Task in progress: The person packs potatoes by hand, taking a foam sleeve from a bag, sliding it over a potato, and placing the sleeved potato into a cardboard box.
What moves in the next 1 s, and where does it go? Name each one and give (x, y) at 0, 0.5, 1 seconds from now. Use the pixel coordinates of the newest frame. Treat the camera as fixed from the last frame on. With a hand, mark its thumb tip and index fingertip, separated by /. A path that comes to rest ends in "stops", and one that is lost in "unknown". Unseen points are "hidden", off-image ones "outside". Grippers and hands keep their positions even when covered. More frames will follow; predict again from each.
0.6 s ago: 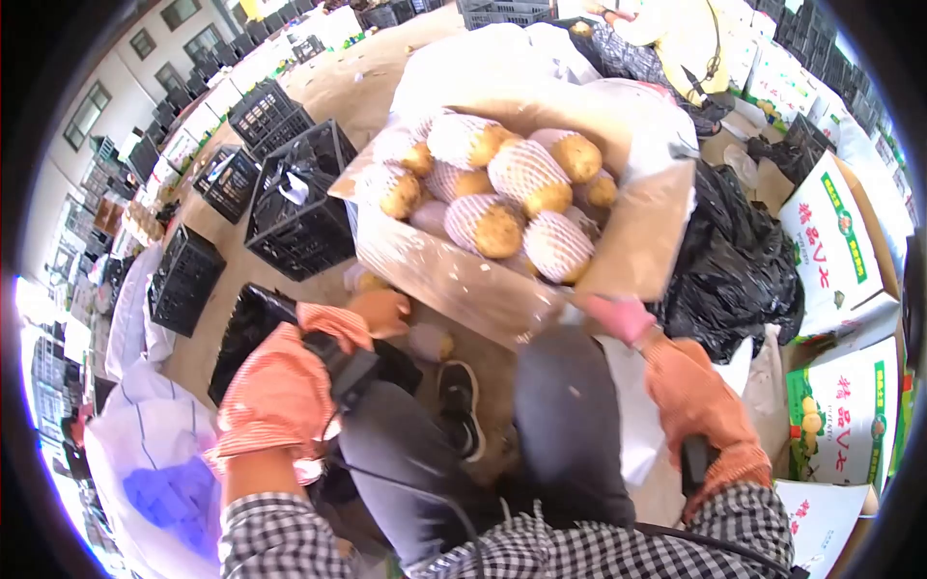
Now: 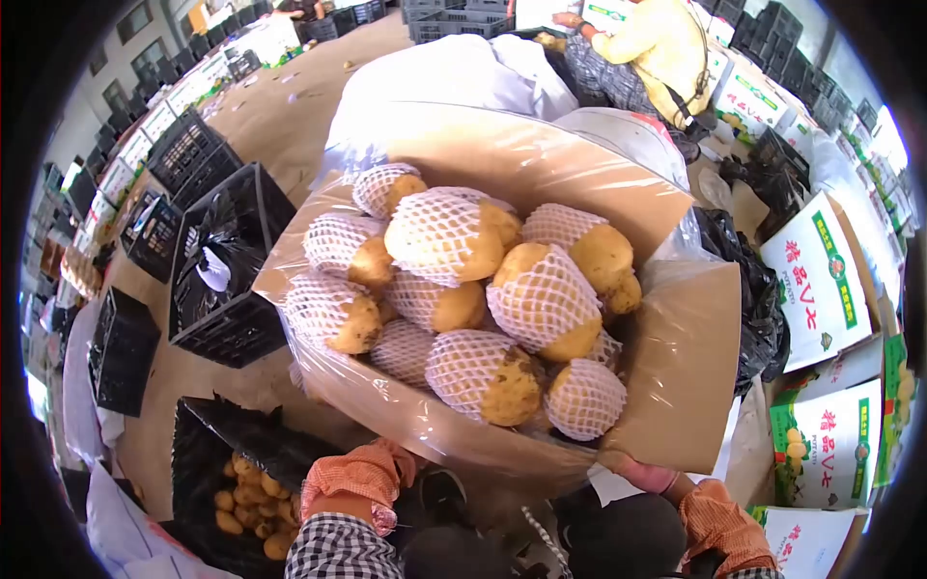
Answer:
potato in white foam net sleeve: (396, 500) (361, 508) (414, 300)
left hand: (419, 455)/(427, 437) (343, 551)/(383, 501) (298, 297)/(273, 268)
right hand: (602, 461)/(604, 455) (605, 461)/(604, 451) (584, 470)/(577, 460)

